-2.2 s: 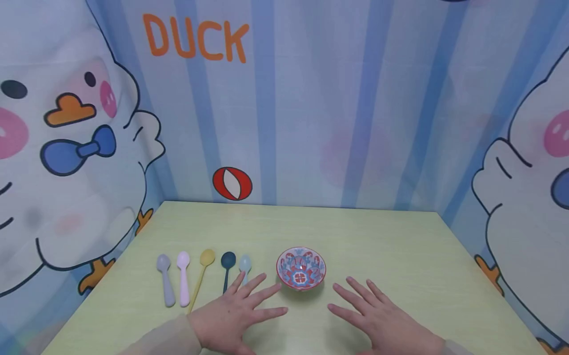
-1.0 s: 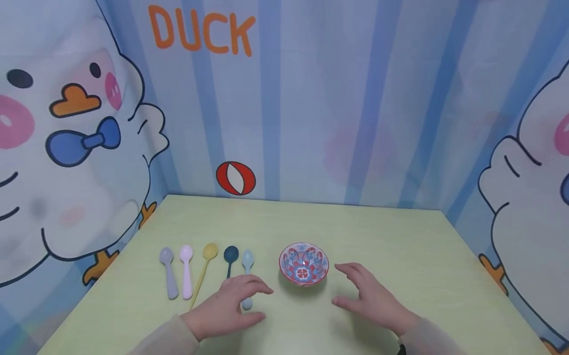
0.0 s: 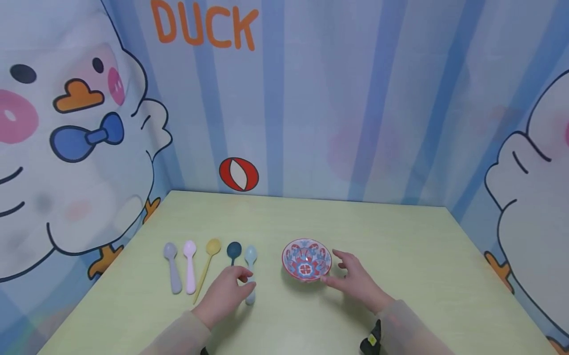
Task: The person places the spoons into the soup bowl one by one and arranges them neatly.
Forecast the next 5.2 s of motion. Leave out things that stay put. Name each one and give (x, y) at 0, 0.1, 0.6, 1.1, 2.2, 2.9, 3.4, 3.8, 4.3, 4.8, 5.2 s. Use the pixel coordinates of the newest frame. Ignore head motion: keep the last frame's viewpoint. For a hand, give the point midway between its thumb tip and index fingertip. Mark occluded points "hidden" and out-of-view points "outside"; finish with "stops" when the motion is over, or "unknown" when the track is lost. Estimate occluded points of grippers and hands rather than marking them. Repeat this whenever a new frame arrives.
light blue plastic spoon: (251, 272) (251, 272) (251, 272) (251, 272) (253, 273) (255, 264) (252, 257) (249, 248) (251, 244) (263, 233) (278, 227)
left hand: (256, 271) (255, 271) (251, 272) (250, 273) (251, 278) (249, 267) (244, 256) (241, 245) (246, 229) (257, 214) (274, 207)

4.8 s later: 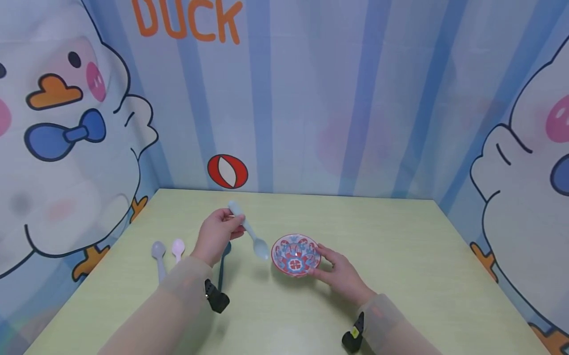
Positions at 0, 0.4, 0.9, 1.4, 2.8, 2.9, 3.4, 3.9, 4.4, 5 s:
light blue plastic spoon: (250, 231) (265, 224) (281, 227) (290, 233) (295, 245) stops
left hand: (246, 211) (263, 204) (281, 207) (290, 213) (293, 224) (293, 224) (284, 221) (272, 218) (261, 223) (243, 231)

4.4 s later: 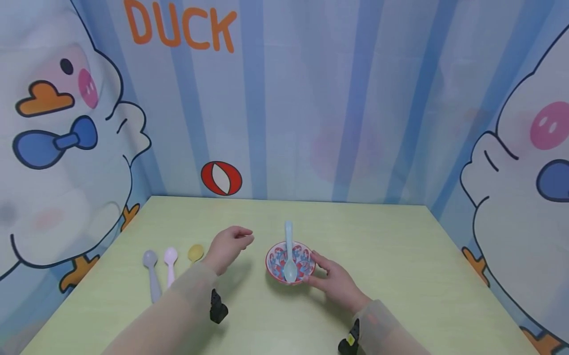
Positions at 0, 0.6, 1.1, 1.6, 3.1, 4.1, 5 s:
dark teal long-handled spoon: (218, 261) (218, 261) (218, 261) (218, 261) (219, 277) (213, 271) (218, 266)
left hand: (255, 229) (237, 238) (222, 254) (218, 269) (216, 275) (211, 267) (213, 261)

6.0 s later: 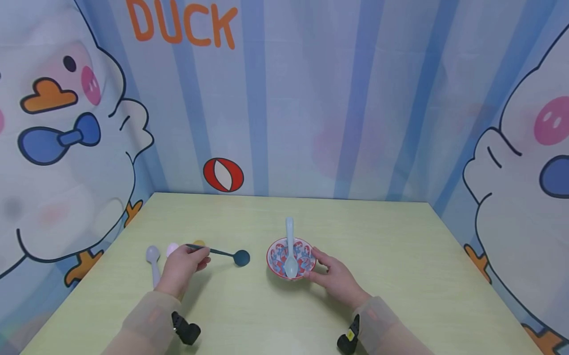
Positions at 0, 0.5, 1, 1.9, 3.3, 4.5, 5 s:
dark teal long-handled spoon: (219, 251) (220, 248) (226, 242) (246, 231) (273, 240) (283, 244) (285, 245)
left hand: (213, 243) (213, 233) (218, 225) (237, 213) (267, 217) (280, 225) (282, 226)

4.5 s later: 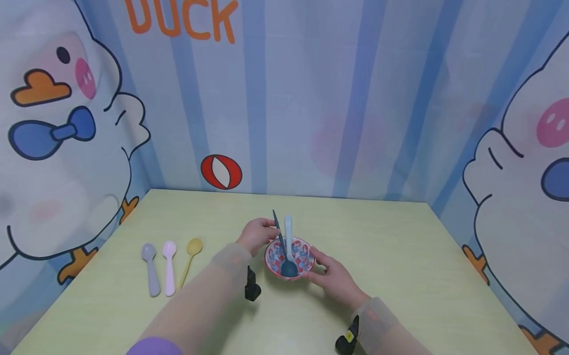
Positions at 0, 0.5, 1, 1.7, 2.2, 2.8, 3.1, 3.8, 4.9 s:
left hand: (278, 224) (281, 225) (283, 228) (278, 222) (264, 221) (238, 228) (226, 232) (199, 244) (190, 276)

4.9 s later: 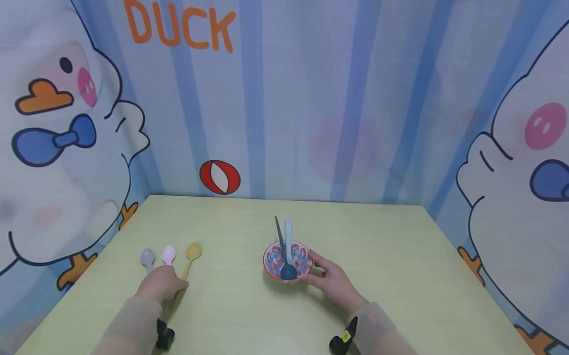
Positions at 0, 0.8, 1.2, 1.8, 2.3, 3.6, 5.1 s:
yellow long-handled spoon: (186, 274) (186, 276) (189, 275) (194, 271) (198, 264) (196, 254) (201, 248)
left hand: (189, 280) (187, 283) (186, 280) (191, 273) (191, 264) (187, 248) (187, 235)

